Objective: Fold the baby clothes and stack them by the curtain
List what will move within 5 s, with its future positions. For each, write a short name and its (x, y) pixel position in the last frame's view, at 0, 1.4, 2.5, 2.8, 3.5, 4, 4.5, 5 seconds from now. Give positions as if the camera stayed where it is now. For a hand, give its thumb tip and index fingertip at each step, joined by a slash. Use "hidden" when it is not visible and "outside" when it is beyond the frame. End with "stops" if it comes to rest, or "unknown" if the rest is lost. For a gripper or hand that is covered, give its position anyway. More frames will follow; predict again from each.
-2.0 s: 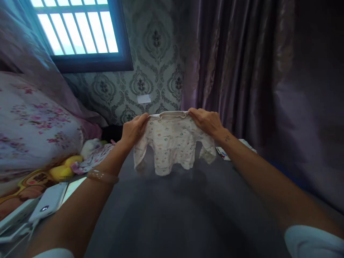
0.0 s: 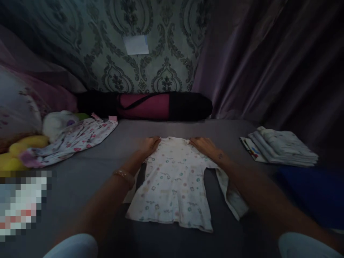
white patterned long-sleeve baby shirt: (174, 179) (173, 178) (183, 178) (185, 181) (185, 181) (182, 178) (177, 184) (177, 183)
left hand: (161, 141)/(160, 142) (211, 221)/(209, 219) (197, 145)/(200, 146) unknown
right hand: (190, 144)/(191, 143) (245, 168)/(245, 170) (257, 167)/(253, 161) (261, 170)/(261, 163) (267, 185)/(256, 170) (267, 182)/(258, 172) (236, 199)/(233, 201) (215, 230)/(209, 217)

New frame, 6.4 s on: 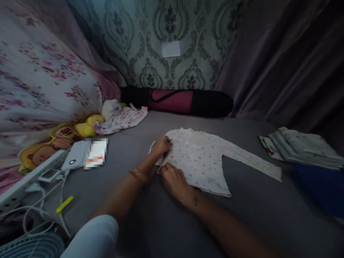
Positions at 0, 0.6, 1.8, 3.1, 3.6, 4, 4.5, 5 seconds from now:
left hand: (171, 145)/(170, 144) (165, 138)/(165, 140) (171, 133)/(170, 132) (141, 135)/(135, 135) (138, 130)/(136, 130) unknown
right hand: (163, 174)/(161, 173) (164, 170)/(162, 173) (180, 133)/(181, 130) (180, 134)/(179, 130) (172, 136)/(175, 131) stops

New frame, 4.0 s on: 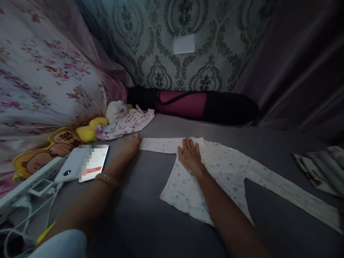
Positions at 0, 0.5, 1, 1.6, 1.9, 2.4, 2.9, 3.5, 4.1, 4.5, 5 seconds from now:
white patterned long-sleeve baby shirt: (210, 176) (209, 178) (209, 178) (209, 178) (209, 178) (209, 178) (210, 185) (209, 185) (209, 181) stops
right hand: (180, 148)/(184, 140) (180, 151)/(183, 140) (181, 148)/(184, 140) (184, 143)/(184, 139) (205, 135)/(193, 134) (228, 166)/(222, 168) (244, 232)/(255, 245) (247, 223)/(253, 229) (217, 198)/(219, 178) (229, 166)/(234, 156) (266, 169)/(258, 161)

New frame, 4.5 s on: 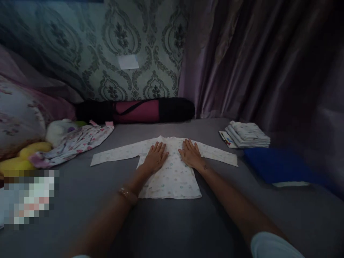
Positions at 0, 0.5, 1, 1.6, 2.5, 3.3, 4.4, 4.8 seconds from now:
left hand: (167, 154)/(164, 146) (181, 146)/(182, 146) (190, 147)/(189, 142) (191, 148)/(189, 142) (191, 150)/(188, 143) (156, 146)/(152, 141) (131, 172)/(127, 177) (130, 192)/(127, 198)
right hand: (179, 150)/(184, 142) (201, 144)/(199, 141) (228, 153)/(229, 152) (234, 156)/(233, 155) (204, 152)/(206, 146) (170, 146)/(174, 139) (136, 177)/(137, 165) (138, 167)/(142, 156)

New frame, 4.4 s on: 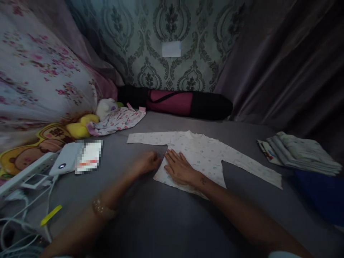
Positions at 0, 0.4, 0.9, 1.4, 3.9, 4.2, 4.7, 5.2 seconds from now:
left hand: (160, 159)/(156, 162) (160, 177)/(155, 181) (166, 177)/(167, 167) (188, 166)/(185, 167) (220, 151)/(220, 146) (219, 148)/(220, 143) (184, 132)/(185, 136) (189, 141)/(190, 136)
right hand: (166, 165)/(166, 154) (167, 156)/(170, 146) (182, 165)/(185, 152) (232, 159)/(226, 155) unknown

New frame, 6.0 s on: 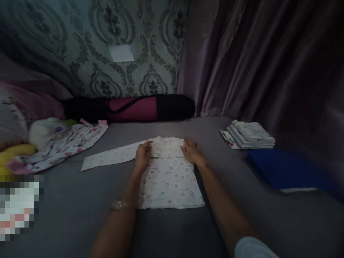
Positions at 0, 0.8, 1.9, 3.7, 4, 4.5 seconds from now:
right hand: (182, 147)/(184, 140) (180, 146)/(183, 138) (157, 154)/(161, 146) (143, 153)/(149, 145) (175, 147)/(182, 140) (178, 149)/(184, 142)

